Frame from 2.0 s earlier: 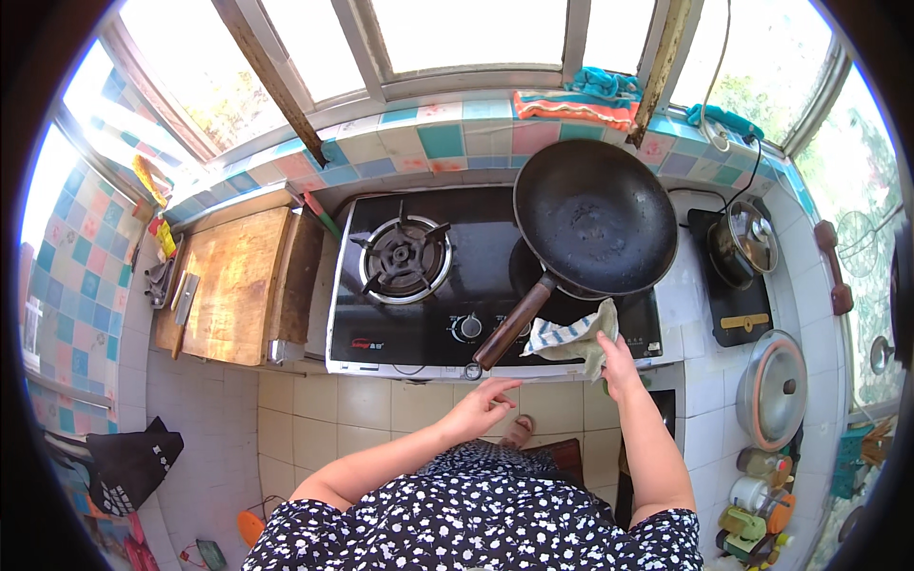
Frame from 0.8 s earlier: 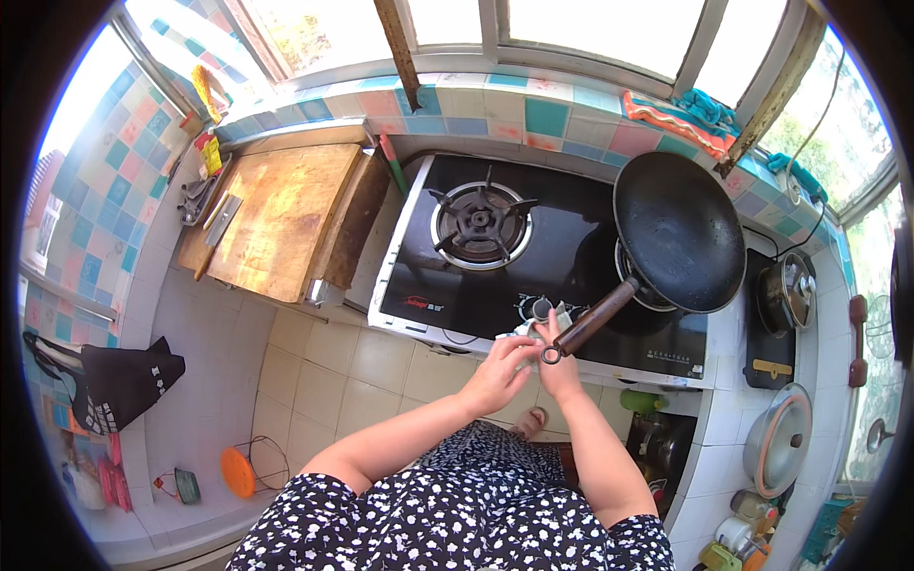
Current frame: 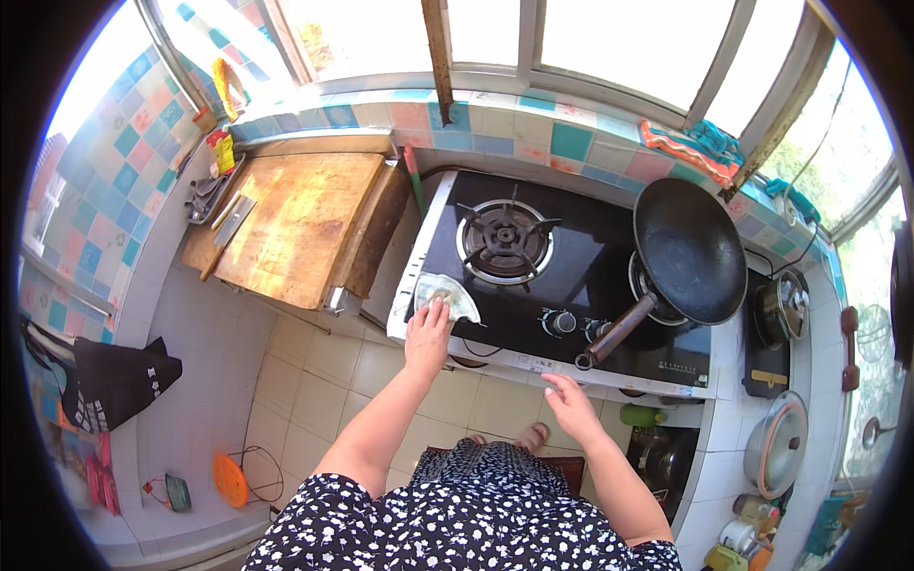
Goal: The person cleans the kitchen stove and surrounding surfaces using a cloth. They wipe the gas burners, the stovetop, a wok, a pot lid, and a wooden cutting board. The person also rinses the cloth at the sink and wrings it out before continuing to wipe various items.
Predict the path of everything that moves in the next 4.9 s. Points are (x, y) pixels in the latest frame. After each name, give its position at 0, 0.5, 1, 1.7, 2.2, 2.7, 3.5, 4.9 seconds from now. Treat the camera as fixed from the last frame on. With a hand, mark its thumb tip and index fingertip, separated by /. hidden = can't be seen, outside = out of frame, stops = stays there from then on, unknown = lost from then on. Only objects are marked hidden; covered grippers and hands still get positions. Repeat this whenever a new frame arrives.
white cloth with blue stripes: (444, 297) (579, 410) (717, 474) (721, 554) (785, 507) (784, 394) (822, 368) (845, 318)
large glass lid with brown knob: (780, 444) (780, 444) (780, 444) (772, 440) (784, 398) (767, 396) (784, 343) (784, 353)
left hand: (449, 327)/(445, 306) (580, 394)/(581, 393) (715, 480)/(720, 473) (781, 444)/(784, 432) (795, 397)/(791, 403) (786, 378)/(783, 397) (801, 332)/(804, 342) (801, 347)/(799, 353)
right hand: (546, 391)/(545, 376) (593, 403)/(587, 395) (726, 469)/(718, 458) (729, 565)/(727, 549) (787, 521)/(793, 500) (753, 434)/(773, 395) (808, 387)/(822, 362) (831, 341)/(850, 309)

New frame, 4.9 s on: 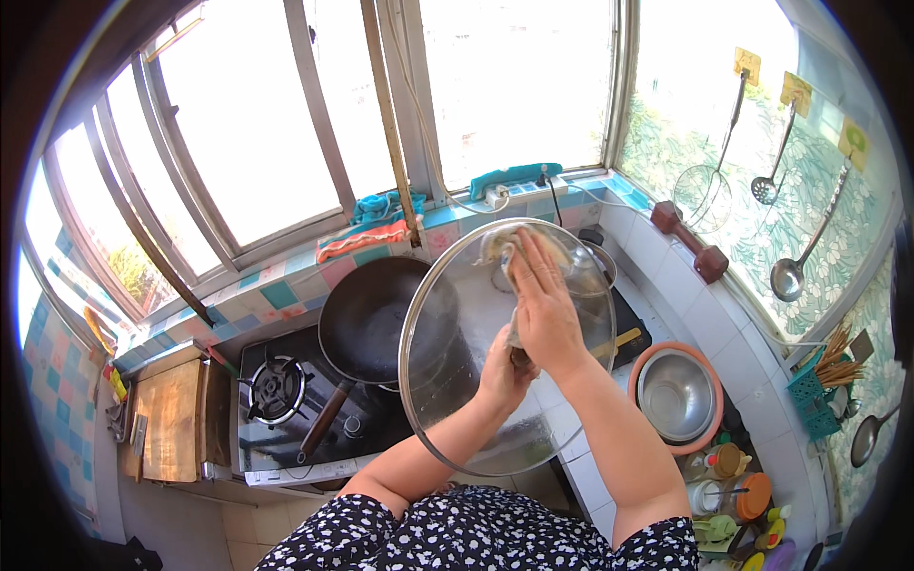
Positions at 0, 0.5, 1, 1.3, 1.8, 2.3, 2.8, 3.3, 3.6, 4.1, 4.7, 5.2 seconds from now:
white cloth with blue stripes: (520, 263) (464, 334) (587, 300) (544, 319) (600, 338) (584, 381) (637, 400) (665, 386) (625, 279) (535, 278) (554, 272) (533, 329)
large glass lid with brown knob: (507, 347) (508, 334) (500, 323) (498, 324) (485, 329) (500, 323) (568, 359) (571, 358) (562, 364) (553, 341) (522, 333) (440, 290)
left hand: (517, 329)/(522, 335) (513, 317)/(519, 325) (506, 309)/(515, 318) (505, 309)/(514, 315) (496, 314)/(503, 325) (467, 291)/(468, 298) (540, 345)/(526, 297) (472, 324)/(499, 329) (476, 326)/(505, 330) (461, 328)/(491, 322) (437, 334)/(467, 322) (338, 297)/(370, 281)
right hand: (526, 299)/(511, 249) (480, 386)/(450, 341) (588, 339)/(593, 295) (550, 364)/(535, 325) (608, 317)/(612, 300) (617, 354)/(585, 350) (648, 400)/(642, 379) (687, 360)/(684, 346) (595, 309)/(612, 272) (532, 283)/(555, 232) (550, 262)/(575, 230) (539, 346)/(545, 307)

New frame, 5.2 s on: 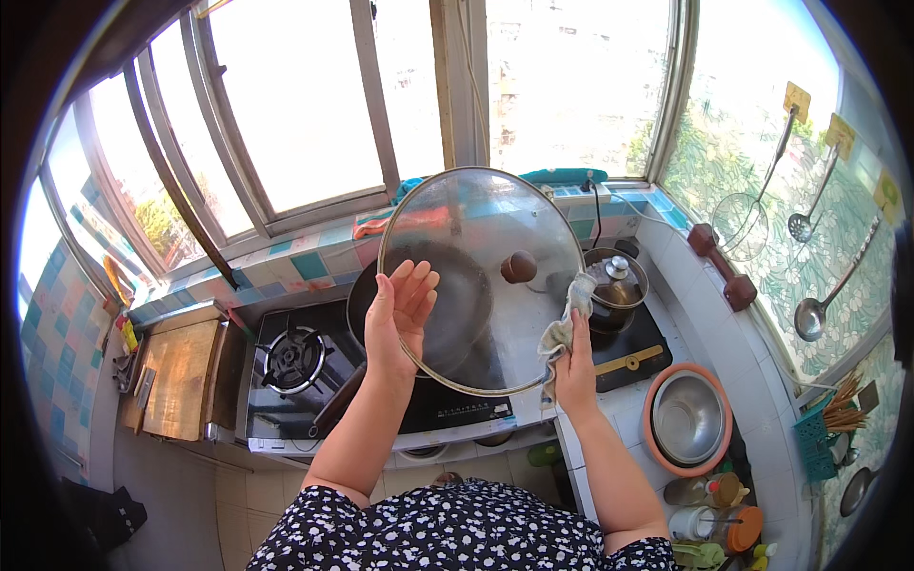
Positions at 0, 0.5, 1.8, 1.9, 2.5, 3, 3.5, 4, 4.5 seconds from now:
white cloth with blue stripes: (564, 331) (563, 360) (504, 389) (507, 404) (392, 524) (319, 498) (188, 428) (192, 331) (169, 360)
large glass lid with brown knob: (483, 281) (405, 305) stops
left hand: (377, 275)/(410, 264) (327, 308)/(349, 301) (364, 322)/(360, 319) (335, 327)/(339, 324) (315, 490)/(331, 485) (233, 517)/(244, 515) (181, 504)/(187, 502) (152, 436)/(144, 425) (144, 432)/(141, 426)
right hand: (567, 349)/(579, 312) (572, 365)/(575, 336) (522, 386)/(521, 368) (527, 398)/(519, 386) (403, 489)/(394, 496) (315, 488)/(321, 475) (191, 434)/(187, 422) (193, 341)/(192, 329) (170, 365)/(166, 358)

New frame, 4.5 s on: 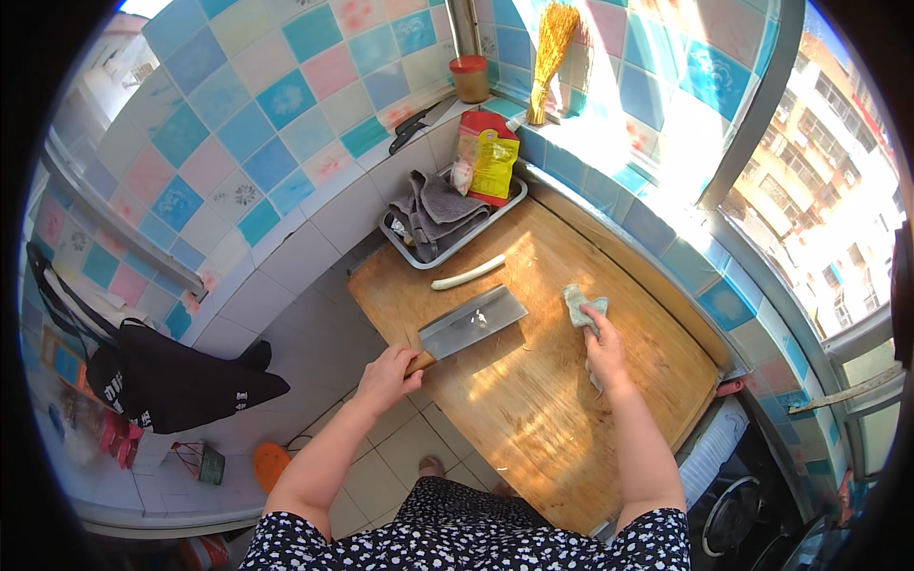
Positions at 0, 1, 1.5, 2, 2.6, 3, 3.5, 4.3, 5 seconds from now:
white cloth with blue stripes: (586, 317) (579, 392) (546, 438) (593, 450) (514, 392) (507, 381) (589, 380) outside outside
cleaver with wooden handle: (467, 325) (462, 289) (427, 318) (434, 325) (458, 353) (440, 355) (426, 329) outside outside
left hand: (419, 375)/(414, 355) (404, 319)/(409, 305) (374, 338)/(384, 345) (387, 345)/(404, 333) (410, 367)/(427, 352) (391, 374)/(408, 356) (384, 356)/(398, 339) unknown
right hand: (582, 329)/(580, 307) (571, 418)/(578, 392) (529, 440)/(552, 426) (570, 453)/(594, 439) (507, 400)/(529, 379) (484, 391)/(510, 378) (568, 377)/(588, 363) outside outside

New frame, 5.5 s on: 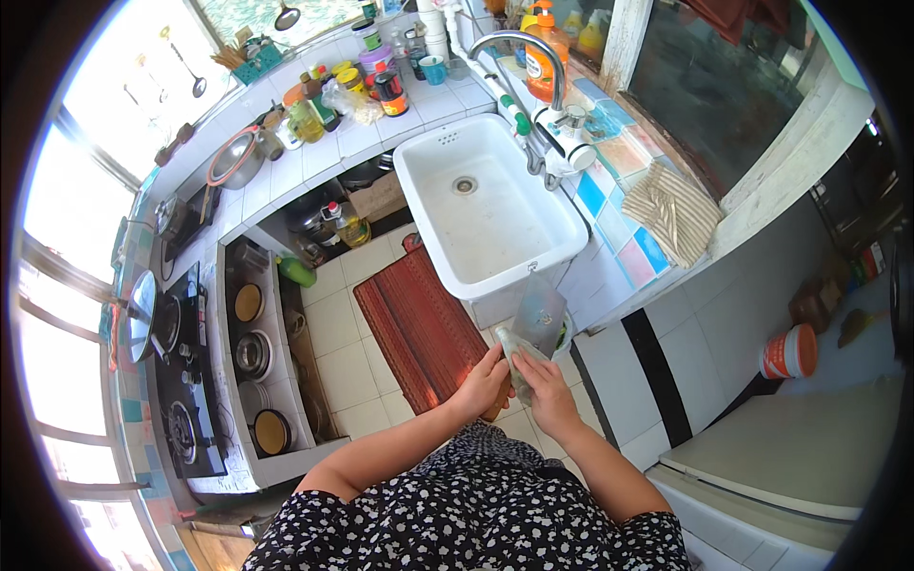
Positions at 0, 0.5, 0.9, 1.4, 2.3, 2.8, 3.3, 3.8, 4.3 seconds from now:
white cloth with blue stripes: (520, 363) (573, 310) (606, 302) (561, 296) (368, 528) outside outside outside outside
cleaver with wooden handle: (534, 325) (545, 295) (547, 318) (552, 327) outside outside outside stops
left hand: (506, 362)/(507, 341) (520, 330)/(520, 310) (533, 344)/(523, 310) (523, 374)/(524, 361) outside outside outside outside outside
right hand: (535, 385)/(521, 353) (589, 323)/(579, 296) (619, 308)/(606, 284) (584, 308)/(565, 299) (365, 524)/(351, 523) outside outside outside outside

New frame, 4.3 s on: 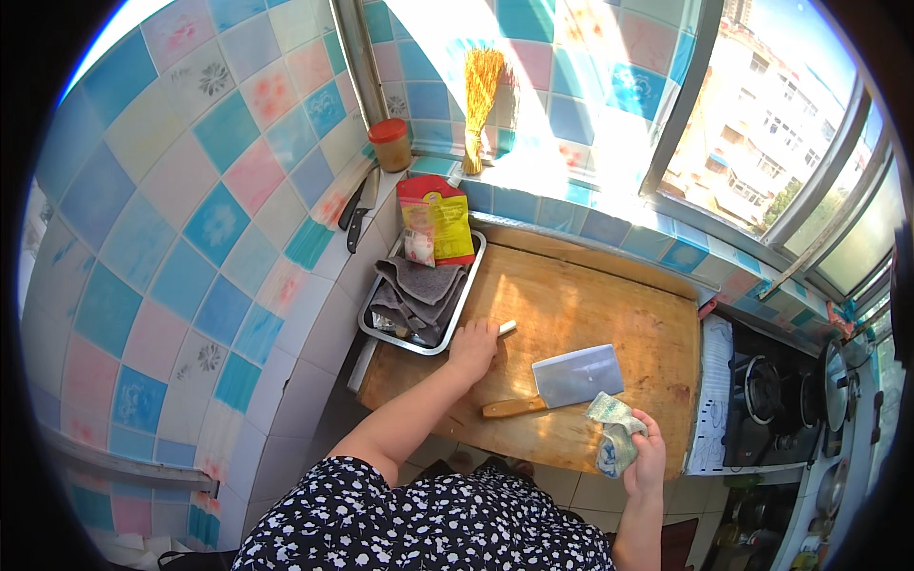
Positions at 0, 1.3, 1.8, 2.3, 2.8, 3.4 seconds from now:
white cloth with blue stripes: (615, 431) outside outside hidden hidden hidden
white scallion stalk: (493, 331) (476, 410) hidden hidden hidden hidden
left hand: (495, 347)/(493, 334) (662, 565)/(656, 562) outside unknown
right hand: (634, 432)/(635, 411) outside outside unknown

